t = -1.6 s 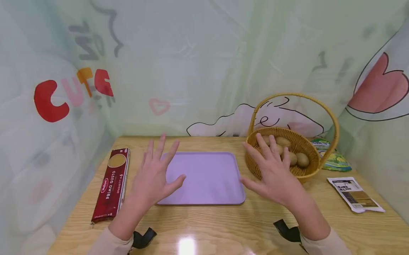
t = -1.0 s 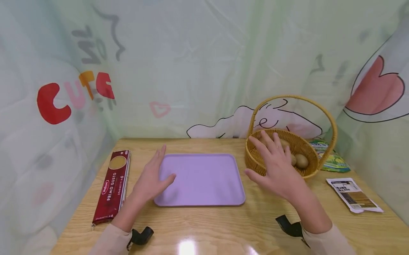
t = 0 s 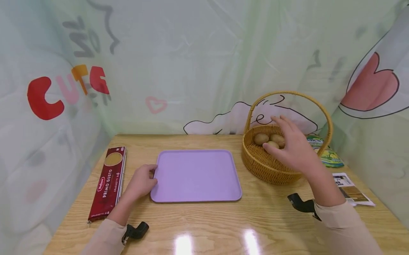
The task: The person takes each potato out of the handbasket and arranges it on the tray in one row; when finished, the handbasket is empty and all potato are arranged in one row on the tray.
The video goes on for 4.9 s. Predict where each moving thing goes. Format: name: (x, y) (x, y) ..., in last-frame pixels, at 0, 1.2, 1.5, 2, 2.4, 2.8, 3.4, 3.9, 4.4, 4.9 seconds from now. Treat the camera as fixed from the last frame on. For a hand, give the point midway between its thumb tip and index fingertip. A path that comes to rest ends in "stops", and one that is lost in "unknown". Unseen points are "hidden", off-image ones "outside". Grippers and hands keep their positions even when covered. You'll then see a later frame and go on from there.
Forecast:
round brown potato: (261, 140) (261, 140) (261, 140) (261, 140) (261, 140) (261, 140) (258, 138) (259, 137) (265, 130) (264, 132)
right hand: (277, 131) (280, 119) (278, 116) (275, 119) (269, 125) (266, 127) (266, 136) (265, 133) (272, 128) (273, 131)

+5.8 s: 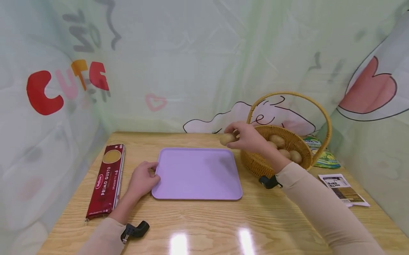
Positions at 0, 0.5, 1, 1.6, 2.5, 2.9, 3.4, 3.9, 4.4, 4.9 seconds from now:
round brown potato: (228, 139) (207, 145) (192, 149) (176, 152) (171, 154) stops
right hand: (236, 140) (215, 146) (200, 149) (183, 151) (181, 152) (194, 148) (216, 139) (236, 131) (253, 127) (265, 126)

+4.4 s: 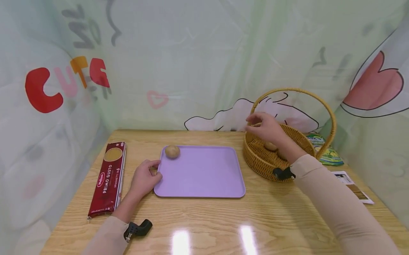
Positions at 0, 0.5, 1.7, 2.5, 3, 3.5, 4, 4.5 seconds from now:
small light potato: (271, 145) (271, 145) (271, 145) (267, 145) (265, 143) (265, 136) (254, 134) (240, 135)
right hand: (255, 124) (267, 124) (276, 139) (273, 145) (272, 142) (272, 135) (263, 133) (248, 135)

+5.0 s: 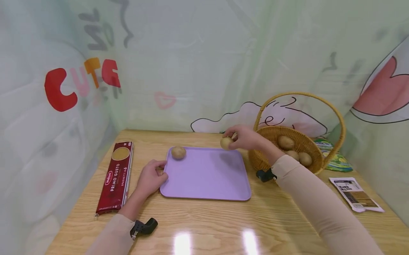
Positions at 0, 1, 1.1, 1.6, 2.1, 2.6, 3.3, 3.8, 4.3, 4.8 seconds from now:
small light potato: (227, 143) (196, 152) stops
right hand: (235, 143) (204, 149) (203, 148) (202, 149) (206, 148) (216, 143) (230, 137) (242, 132) (253, 127) (266, 125)

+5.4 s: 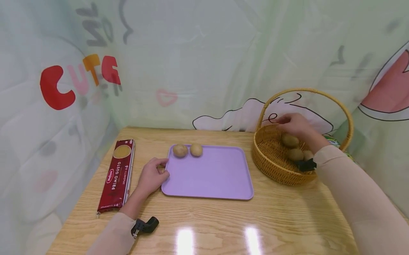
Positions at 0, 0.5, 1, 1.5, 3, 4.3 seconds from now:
oblong brown potato: (290, 140) (290, 140) (285, 143) (283, 142) (269, 133) (224, 140)
right hand: (285, 124) (292, 133) (290, 139) (288, 140) (276, 129) (232, 137)

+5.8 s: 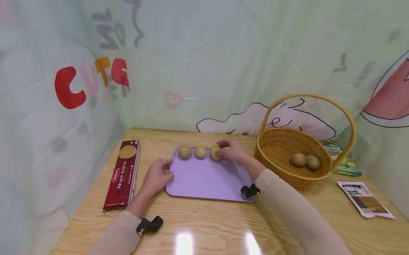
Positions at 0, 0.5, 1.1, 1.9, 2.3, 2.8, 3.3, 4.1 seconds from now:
right hand: (226, 148) (236, 144) (252, 135) (283, 130) (296, 137) (301, 147) (303, 156) (300, 157)

